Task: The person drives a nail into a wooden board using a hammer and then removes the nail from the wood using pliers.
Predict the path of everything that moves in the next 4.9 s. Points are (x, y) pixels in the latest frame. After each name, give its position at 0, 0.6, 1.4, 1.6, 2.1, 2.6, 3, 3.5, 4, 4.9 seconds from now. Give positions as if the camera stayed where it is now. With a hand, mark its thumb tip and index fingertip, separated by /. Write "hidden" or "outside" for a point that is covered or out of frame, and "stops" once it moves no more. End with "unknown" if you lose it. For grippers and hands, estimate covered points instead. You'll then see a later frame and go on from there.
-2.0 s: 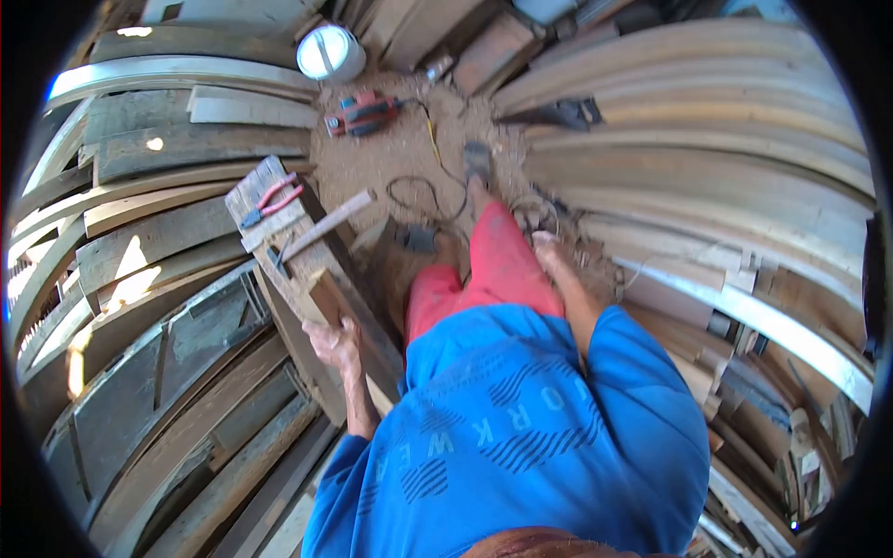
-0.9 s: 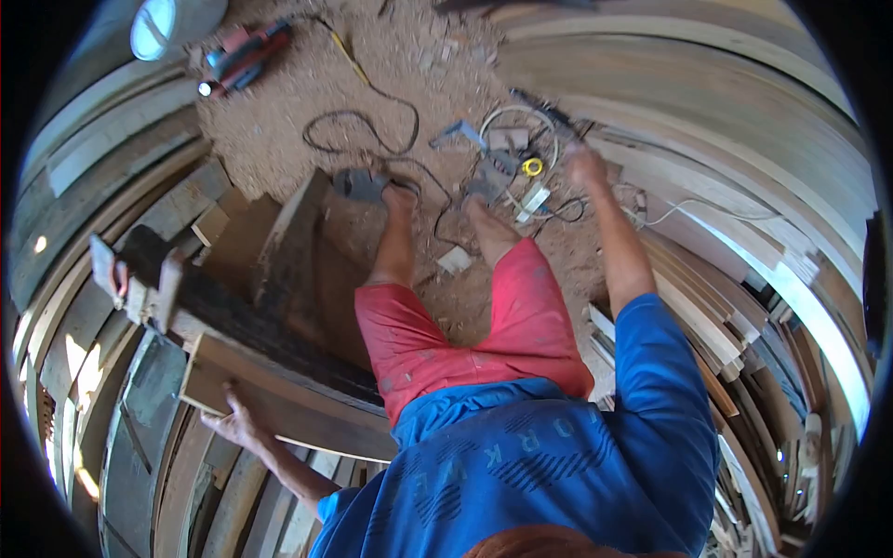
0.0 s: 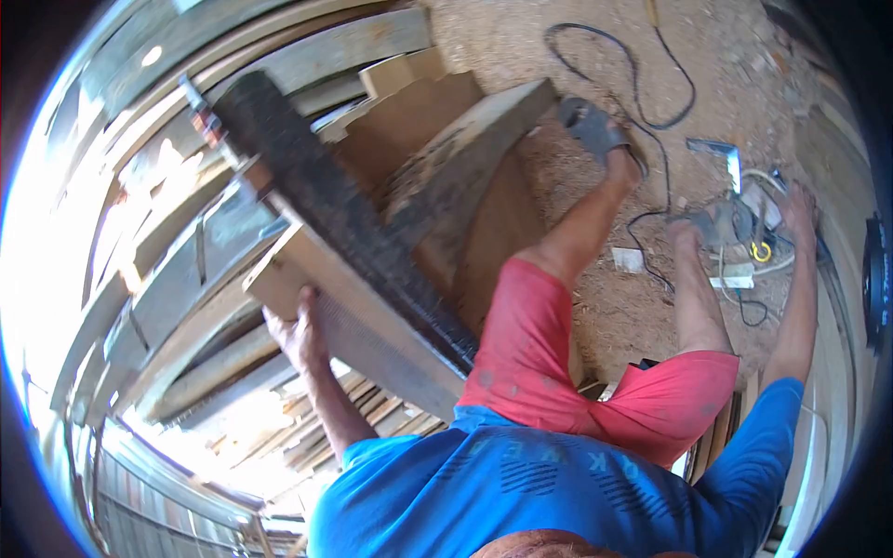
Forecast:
light wooden board: (356, 328) (299, 331) (247, 355) (247, 355) (292, 333) stops
black-handled pincers: (790, 195) (569, 194) (238, 361) (196, 336) (198, 310) (187, 310) (179, 309) (185, 303) (223, 301) (236, 302)
left hand: (305, 289)/(282, 282) (299, 295)/(266, 288) (299, 351)/(297, 338) (258, 343)/(238, 322) (294, 284)/(279, 284) (292, 283)/(279, 287) (291, 283)/(276, 287) (293, 284)/(278, 288) (296, 282)/(284, 283) (289, 282)/(281, 282)
right hand: (782, 192)/(788, 179) (607, 265)/(681, 178) (294, 428)/(313, 433) (260, 403)/(265, 389) (245, 354)/(259, 334) (224, 340)/(248, 330) (210, 338)/(240, 329) (227, 322)/(234, 323) (271, 336)/(296, 338) (284, 338)/(311, 322)

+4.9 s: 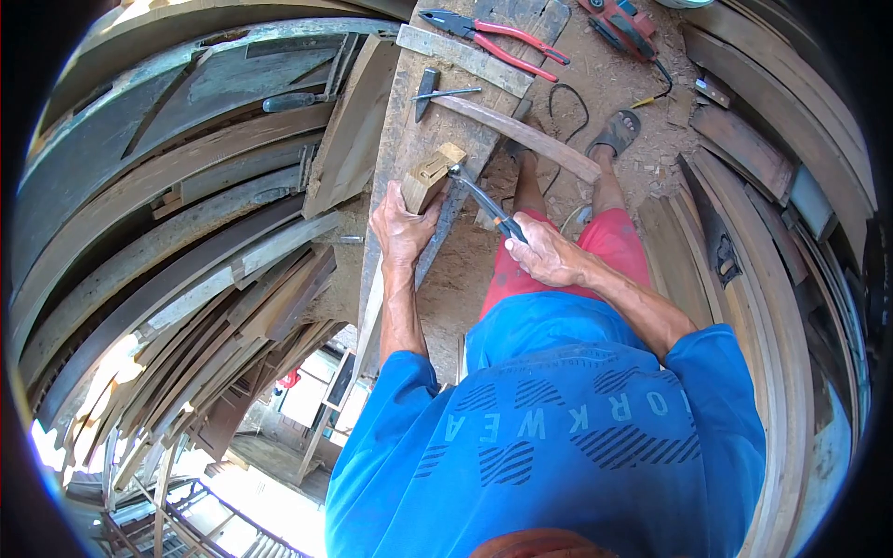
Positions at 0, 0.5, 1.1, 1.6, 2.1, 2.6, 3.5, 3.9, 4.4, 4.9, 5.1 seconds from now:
light wooden board: (398, 234) (398, 238) (404, 240) (392, 238) (388, 227) (391, 227) (382, 245) (363, 229) (365, 224) (367, 233) (370, 232)
black-handled pincers: (495, 212) (497, 211) (509, 214) (490, 216) (474, 209) (508, 221) (479, 265) (441, 250) (413, 236) (420, 236) (429, 236)
left hand: (441, 193)/(412, 187) (441, 196)/(409, 177) (445, 197)/(417, 196) (440, 196)/(410, 187) (424, 188)/(394, 163) (424, 183)/(390, 135) (444, 232)/(385, 183) (415, 213)/(357, 158) (400, 206)/(363, 172) (404, 209)/(362, 182) (403, 198)/(367, 181)
right hand: (508, 246)/(510, 237) (513, 241)/(518, 235) (515, 230)/(516, 227) (492, 242)/(501, 248) (477, 235)/(479, 225) (509, 245)/(512, 229) (483, 291)/(482, 261) (447, 287)/(439, 261) (421, 273)/(412, 241) (429, 265)/(421, 242) (437, 260)/(432, 239)

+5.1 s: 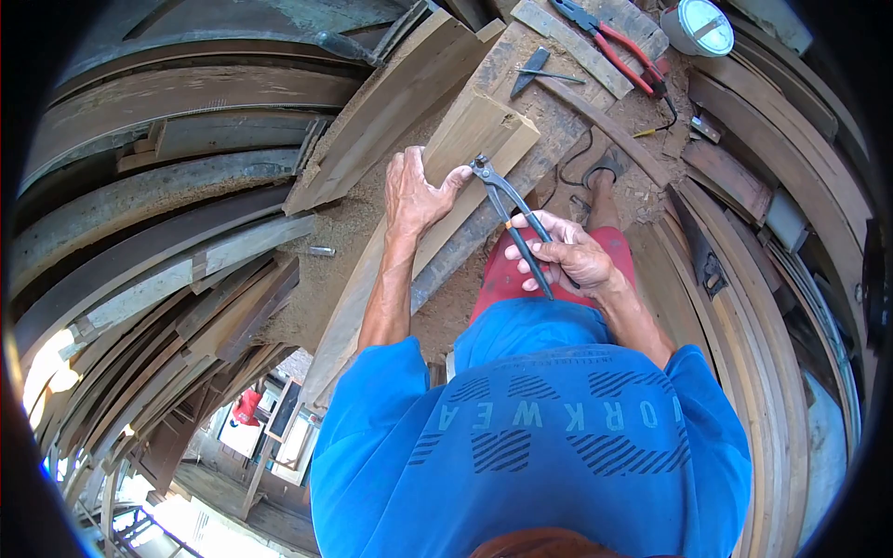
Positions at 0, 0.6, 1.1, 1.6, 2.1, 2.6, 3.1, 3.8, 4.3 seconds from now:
light wooden board: (421, 213) (432, 217) (435, 214) (432, 216) (432, 219) (431, 219) (435, 220) (436, 218) (443, 217)
black-handled pincers: (515, 219) (520, 224) (529, 218) (561, 49) (569, 61) stops
red-handled pliers: (606, 40) (606, 40) (606, 40) (606, 40) (602, 30) (585, 210) (530, 227) stops
left hand: (471, 178)/(421, 155) (474, 186)/(429, 162) (475, 190)/(431, 165) (479, 193)/(431, 171) (478, 195)/(432, 170) (478, 194)/(430, 168) (477, 193)/(431, 170) (479, 193)/(433, 170) (482, 196)/(437, 175)
right hand: (533, 244)/(516, 223) (545, 251)/(533, 244) (550, 246)/(553, 241) (606, 77)/(598, 61) (633, 54)/(636, 51) (629, 279)/(618, 260) (561, 267)/(533, 251) (541, 233)/(529, 243) (548, 233)/(533, 248)

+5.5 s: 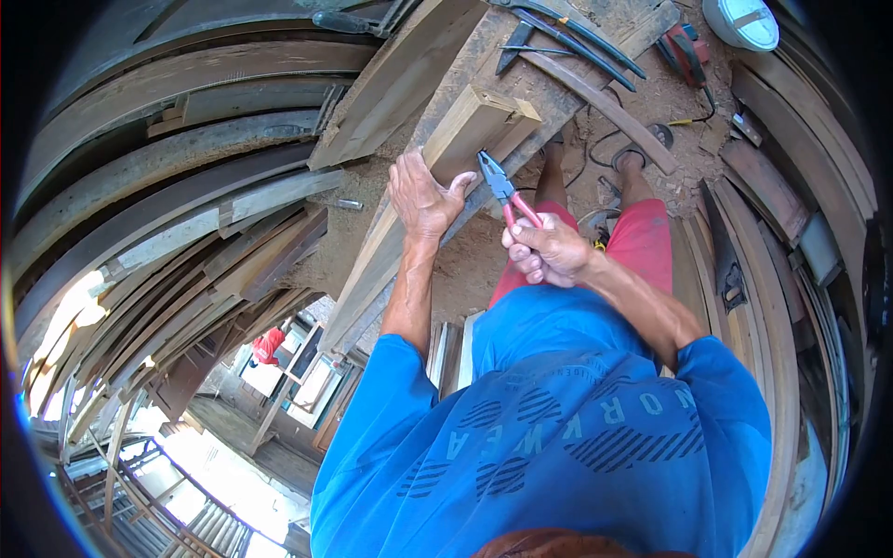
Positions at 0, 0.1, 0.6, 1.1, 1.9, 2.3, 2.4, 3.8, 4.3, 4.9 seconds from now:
red-handled pliers: (511, 201) (505, 202) (511, 201) (510, 201) (515, 204) (515, 205) (515, 204) (519, 203) (514, 205) (546, 212)
right hand: (509, 229)/(508, 243) (508, 227)/(501, 244) (510, 229)/(509, 244) (513, 225)/(510, 245) (519, 214)/(506, 234) (516, 222)/(517, 242) (515, 223)/(516, 242) (514, 232)/(522, 239) (512, 226)/(515, 243) (551, 247)/(547, 233)

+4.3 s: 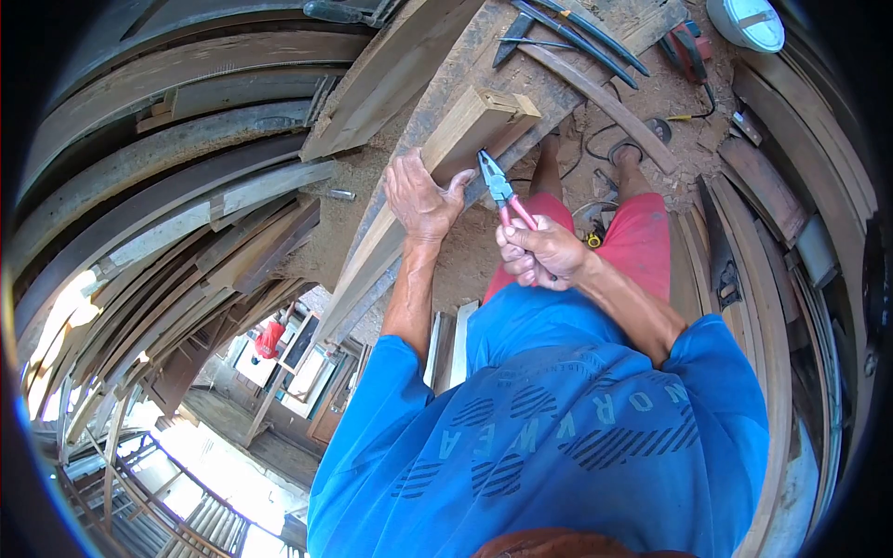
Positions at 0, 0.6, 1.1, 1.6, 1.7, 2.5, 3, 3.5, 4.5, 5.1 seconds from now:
light wooden board: (421, 198) (422, 188) (420, 186) (419, 184) (420, 182) (421, 183) (426, 187) (429, 187) (429, 180) (427, 179)
red-handled pliers: (509, 202) (541, 210) (496, 204) (501, 197) (502, 196) (496, 199) (500, 202) (502, 203) (507, 200) (499, 201)
right hand: (507, 224)/(509, 241) (547, 246)/(542, 231) (509, 237)/(497, 222) (506, 223)/(504, 216) (509, 221)/(506, 215) (497, 211)/(477, 230) (496, 220)/(492, 239) (501, 221)/(498, 239) (514, 213)/(492, 223) (507, 213)/(488, 222)

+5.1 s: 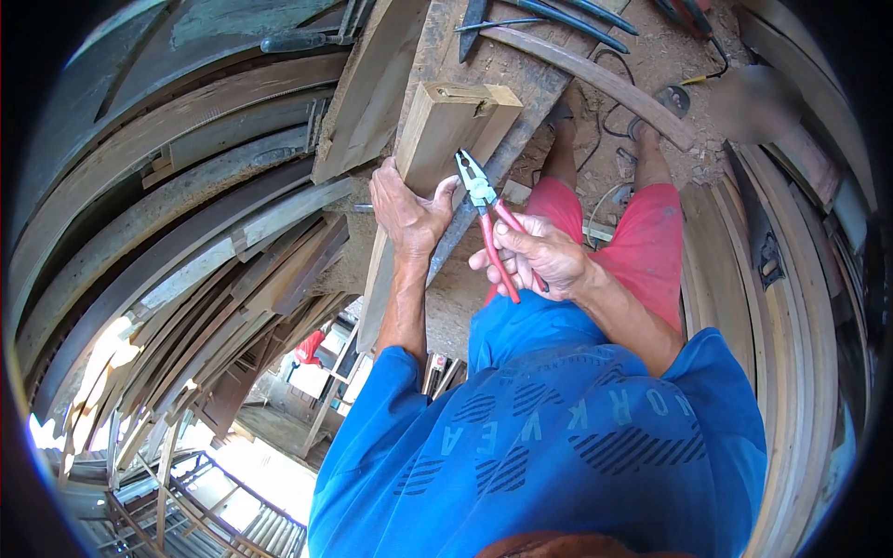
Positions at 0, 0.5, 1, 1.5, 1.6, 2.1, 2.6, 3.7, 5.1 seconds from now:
red-handled pliers: (493, 211) (489, 214) (493, 218) (495, 216) (500, 214) (496, 215) (569, 235) (481, 207) (494, 213)
right hand: (502, 224)/(485, 235) (490, 229)/(483, 254) (493, 233)/(489, 255) (489, 238)/(492, 256) (494, 240)/(498, 254) (496, 236)/(495, 256) (564, 255)/(567, 255) (490, 222)/(474, 232) (501, 243)/(497, 262)

